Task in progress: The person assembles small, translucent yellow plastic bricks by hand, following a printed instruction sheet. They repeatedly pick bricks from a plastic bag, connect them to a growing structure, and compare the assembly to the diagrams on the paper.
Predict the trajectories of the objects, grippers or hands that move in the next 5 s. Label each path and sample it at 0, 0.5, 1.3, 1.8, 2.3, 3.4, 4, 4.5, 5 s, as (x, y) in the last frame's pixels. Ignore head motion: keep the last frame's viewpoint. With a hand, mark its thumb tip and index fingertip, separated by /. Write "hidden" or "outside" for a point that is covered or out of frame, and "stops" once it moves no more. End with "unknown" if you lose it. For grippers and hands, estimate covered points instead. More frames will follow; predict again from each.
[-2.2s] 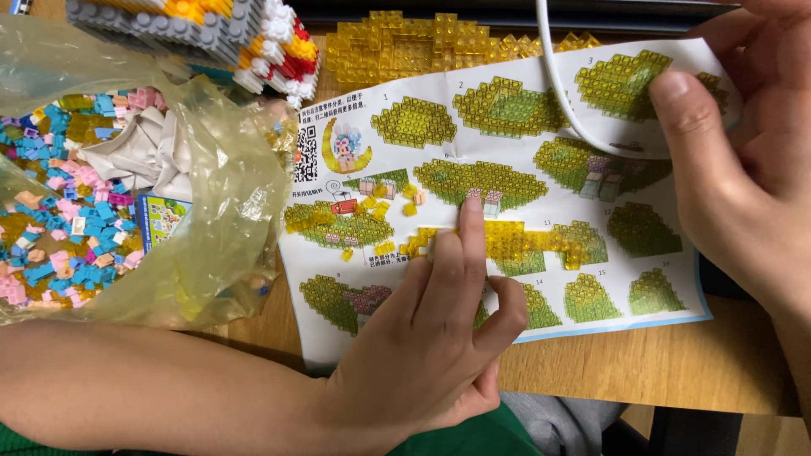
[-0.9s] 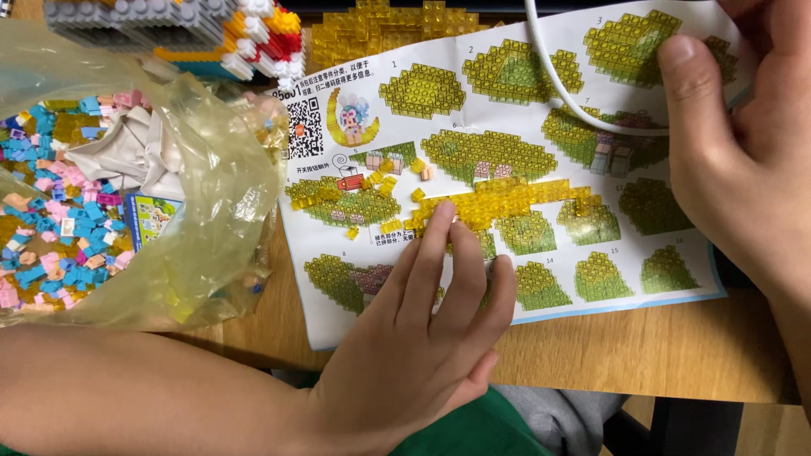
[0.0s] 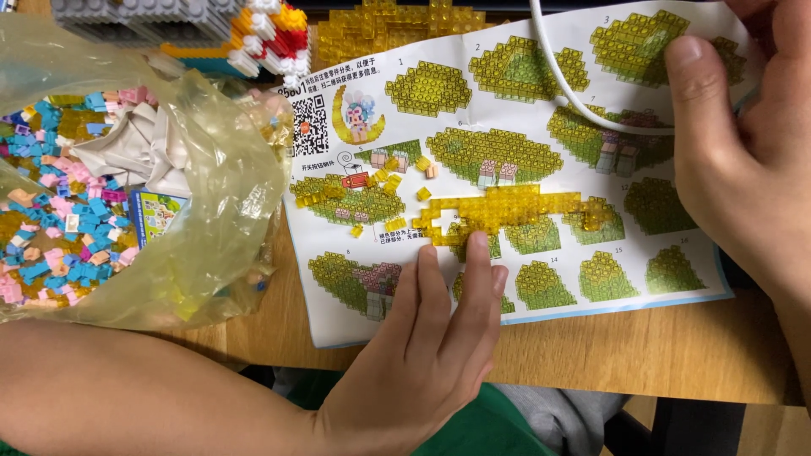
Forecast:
long translucent yellow brick assembly: (504, 209) (504, 206) (506, 204) (506, 204) (506, 206) (502, 218) (544, 269) stops
left hand: (501, 326)/(504, 263) (497, 322)/(499, 264) (496, 332)/(500, 264) (493, 335)/(499, 265) (495, 332)/(499, 265) (483, 355)/(499, 280) (473, 360)/(481, 299) (457, 365)/(463, 311) (450, 371)/(457, 343)
right hand: (690, 42)/(714, 8) (692, 41)/(712, 6) (687, 41)/(711, 7) (686, 43)/outside (685, 44)/outside (683, 53)/outside (309, 217)/(309, 199) (324, 231)/(318, 227) (333, 233)/(322, 209)

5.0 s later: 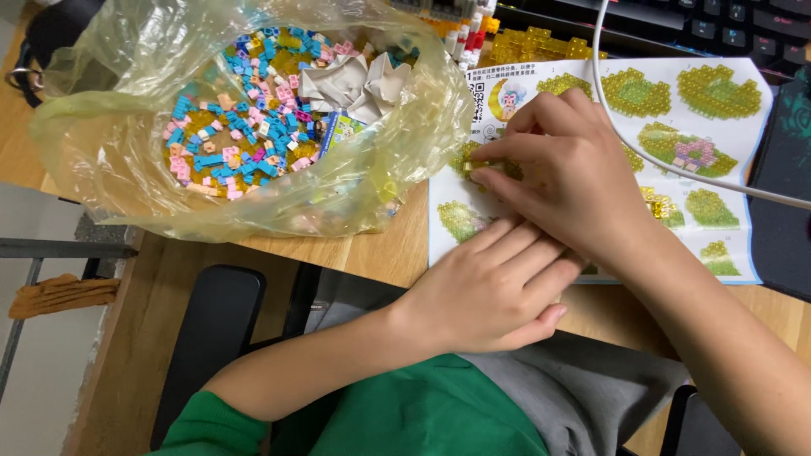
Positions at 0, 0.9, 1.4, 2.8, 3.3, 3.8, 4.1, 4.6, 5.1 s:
long translucent yellow brick assembly: (654, 201) hidden hidden (620, 188) (604, 184) (603, 184) (608, 184) (611, 183) (614, 182)
small translucent yellow brick: hidden hidden (231, 50) (619, 203) (607, 201) stops
yellowish plastic bag of bricks: (253, 117) (278, 111) (270, 111) (369, 111) stops
left hand: (555, 293)/(572, 262) (161, 116)/(141, 57) (174, 126)/(161, 82) (583, 211)/(591, 171) (570, 211)/(582, 173) (570, 211)/(580, 174) (571, 207)/(581, 175) (571, 212)/(584, 174) (573, 210)/(595, 172)
right hand: (475, 174)/(474, 153) (306, 60)/(293, 63) (242, 55)/(237, 46) (633, 217)/(624, 203) (618, 216)/(616, 206) stops

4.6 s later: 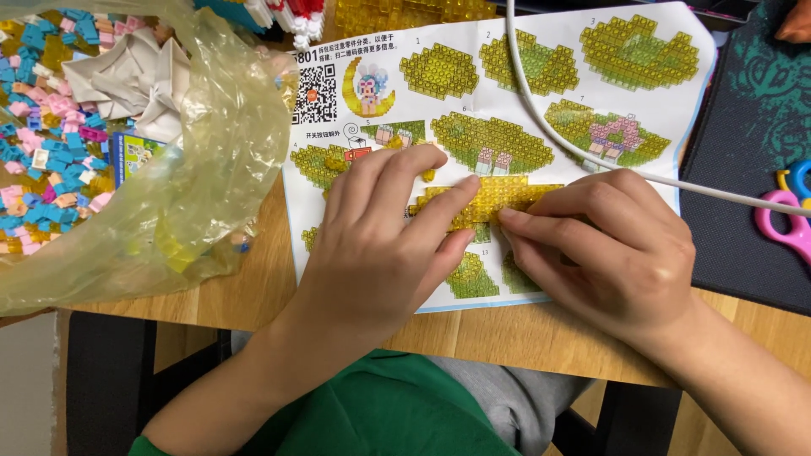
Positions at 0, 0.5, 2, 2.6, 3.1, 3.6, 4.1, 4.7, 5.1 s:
left hand: (463, 225)/(470, 181) (464, 224)/(482, 179) (462, 219)/(472, 207) (461, 220)/(471, 210) (464, 218)/(469, 213) (461, 220)/(467, 216) (458, 216)/(466, 218) (471, 213)/(455, 230) (468, 216)/(448, 225)
right hand: (511, 231)/(508, 219) (510, 230)/(509, 220) (509, 223)/(509, 220) (508, 223)/(504, 214) (517, 230)/(526, 230) (510, 230)/(511, 222) (510, 223)/(508, 215) (506, 225)/(510, 219) (509, 234)/(513, 233)

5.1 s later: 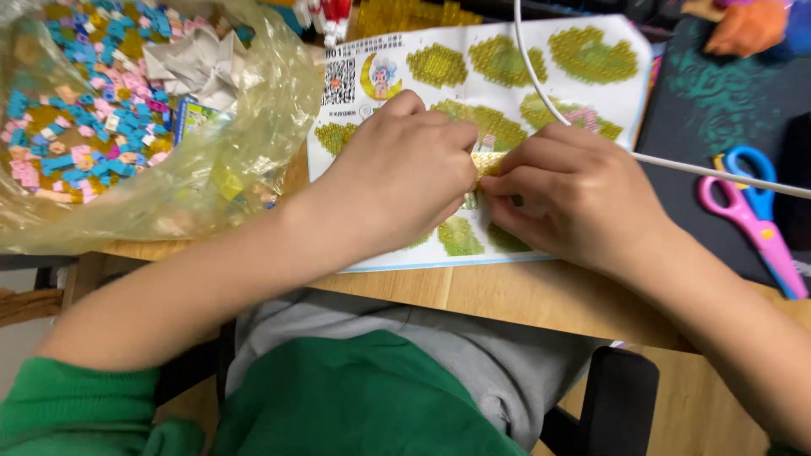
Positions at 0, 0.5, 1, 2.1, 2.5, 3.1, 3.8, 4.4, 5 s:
long translucent yellow brick assembly: (487, 163) (499, 156) (497, 153) (503, 159) (503, 157) (518, 157) (559, 105) (549, 108) (557, 101)
left hand: (454, 183)/(437, 191) (476, 187)/(459, 180) (473, 188)/(458, 178) (477, 193)/(467, 178) (483, 192)/(489, 165) (478, 187)/(489, 155) (540, 132)/(547, 75) (526, 139)/(549, 79) (540, 126)/(541, 96)
right hand: (487, 189)/(490, 188) (506, 183)/(508, 177) (505, 178)/(506, 169) (520, 196)/(501, 171) (512, 172)/(514, 155) (521, 168)/(523, 136) (541, 151)/(547, 162) (535, 155)/(541, 151) (543, 141)/(557, 130)

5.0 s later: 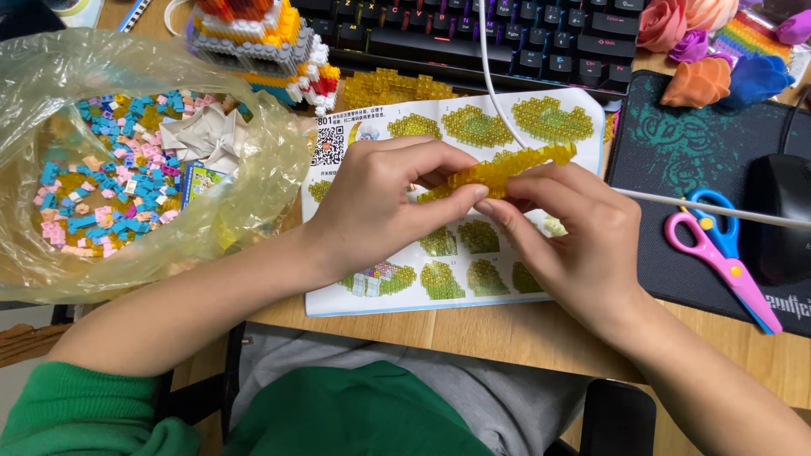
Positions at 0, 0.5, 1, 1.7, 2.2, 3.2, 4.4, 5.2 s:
long translucent yellow brick assembly: (494, 172) (476, 153) (475, 182) (477, 191) (474, 193) (476, 191) (491, 181) (484, 195)
small translucent yellow brick: (497, 190) (492, 205) (492, 200) (493, 202) (490, 204) (488, 203) (495, 202) (493, 218)
left hand: (478, 195)/(478, 170) (473, 178)/(468, 155) (471, 185)/(479, 174) (479, 186)/(489, 180) (476, 189)/(487, 182) (475, 189)/(485, 177) (474, 191)/(489, 174) (472, 212)/(482, 191)
right hand: (487, 205)/(500, 196) (485, 211)/(495, 199) (492, 216)/(492, 212) (501, 215)/(494, 215) (498, 215)/(489, 217) (494, 215)/(491, 214) (489, 213)/(496, 212) (495, 230)/(488, 224)

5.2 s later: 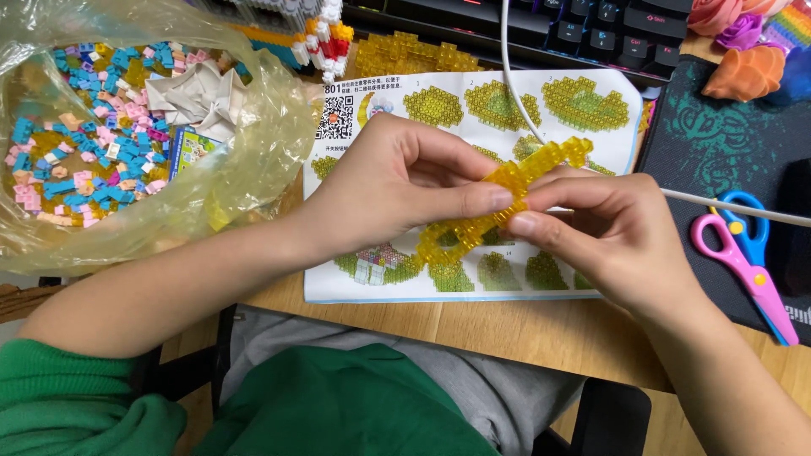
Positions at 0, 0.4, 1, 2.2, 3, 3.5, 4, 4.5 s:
long translucent yellow brick assembly: (509, 187) (510, 183) (493, 196) (489, 209) (484, 206) stops
small translucent yellow brick: (513, 212) (515, 202) (515, 230) (481, 230) (475, 223) stops
left hand: (501, 208)/(511, 184) (500, 203)/(510, 177) (487, 203)/(507, 166) (463, 238)/(473, 214) (460, 238)/(466, 219) (460, 238)/(462, 220) (458, 238)/(475, 210) (462, 238)/(473, 214)
right hand: (515, 225)/(507, 218) (506, 220)/(506, 208) (520, 243)/(508, 241) (489, 244)/(492, 230) (493, 223)/(486, 217) (494, 227)/(483, 214) (499, 234)/(480, 216) (486, 230)/(479, 216)

